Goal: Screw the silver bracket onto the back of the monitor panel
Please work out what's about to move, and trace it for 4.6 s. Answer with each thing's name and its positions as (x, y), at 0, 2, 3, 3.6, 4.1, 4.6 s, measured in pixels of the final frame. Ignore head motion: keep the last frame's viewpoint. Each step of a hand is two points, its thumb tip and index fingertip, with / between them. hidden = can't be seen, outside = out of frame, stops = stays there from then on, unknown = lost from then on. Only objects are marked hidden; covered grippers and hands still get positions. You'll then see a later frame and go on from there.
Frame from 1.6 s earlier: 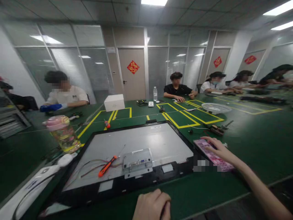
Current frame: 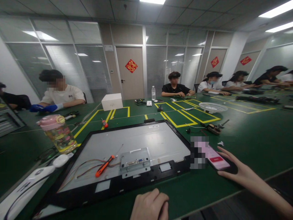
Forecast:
orange and black screwdriver: (107, 163) (107, 163) (149, 137) (154, 143) (153, 145) (149, 147)
right hand: (218, 168)/(217, 147) (162, 193)/(159, 182) (146, 136)/(146, 128) (152, 139)/(154, 129) (151, 142)/(152, 131) (147, 148)/(146, 136)

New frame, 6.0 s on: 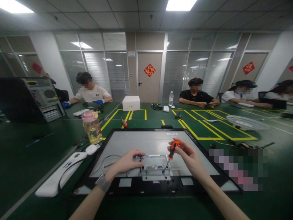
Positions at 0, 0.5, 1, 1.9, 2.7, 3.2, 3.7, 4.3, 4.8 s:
left hand: (144, 165)/(146, 156) (144, 166)/(146, 156) (144, 165)/(146, 156) (144, 165)/(146, 156) (140, 157)/(146, 157) (140, 159)/(146, 157) stops

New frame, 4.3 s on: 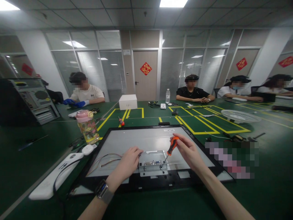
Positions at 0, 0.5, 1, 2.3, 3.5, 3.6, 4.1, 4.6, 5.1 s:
left hand: (137, 157)/(143, 153) (137, 157)/(144, 153) (137, 157)/(144, 153) (135, 158)/(143, 153) (131, 151)/(134, 142) (130, 149)/(134, 143) (135, 157)/(141, 154) stops

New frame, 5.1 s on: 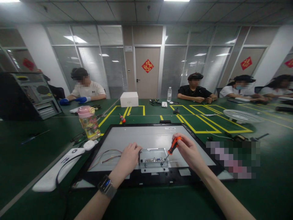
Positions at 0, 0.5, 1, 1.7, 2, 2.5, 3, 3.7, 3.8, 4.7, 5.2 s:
left hand: (136, 153)/(141, 150) (135, 152)/(142, 149) (133, 146)/(134, 141) (136, 153)/(142, 150) (135, 153)/(142, 151) (136, 152)/(143, 150) stops
right hand: (177, 140)/(174, 136) (178, 138)/(173, 133) (177, 138)/(173, 133) (176, 140)/(174, 136) (178, 138)/(173, 131) (178, 140)/(174, 131) (177, 139)/(174, 134) (177, 140)/(173, 133) (176, 140)/(174, 134) (177, 140)/(173, 133) (178, 139)/(173, 130)

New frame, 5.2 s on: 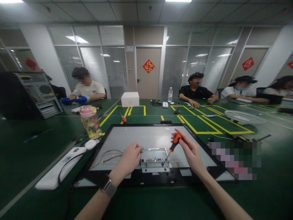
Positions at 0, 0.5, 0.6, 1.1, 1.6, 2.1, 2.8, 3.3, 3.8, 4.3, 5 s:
right hand: (179, 139)/(175, 131) (177, 140)/(175, 131) (177, 141)/(175, 134) (178, 140)/(174, 133) (178, 139)/(174, 132) (177, 140)/(174, 133) (176, 141)/(174, 135) (178, 140)/(173, 133) (179, 140)/(174, 135) (177, 141)/(172, 134) (170, 137)/(167, 132)

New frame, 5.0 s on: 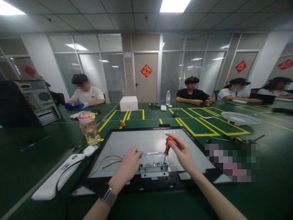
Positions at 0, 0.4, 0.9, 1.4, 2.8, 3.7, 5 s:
right hand: (168, 141)/(165, 135) (171, 141)/(168, 136) (171, 142)/(168, 136) (173, 141)/(169, 135) (173, 141)/(169, 136) (173, 142)/(170, 139) (173, 141)/(169, 136)

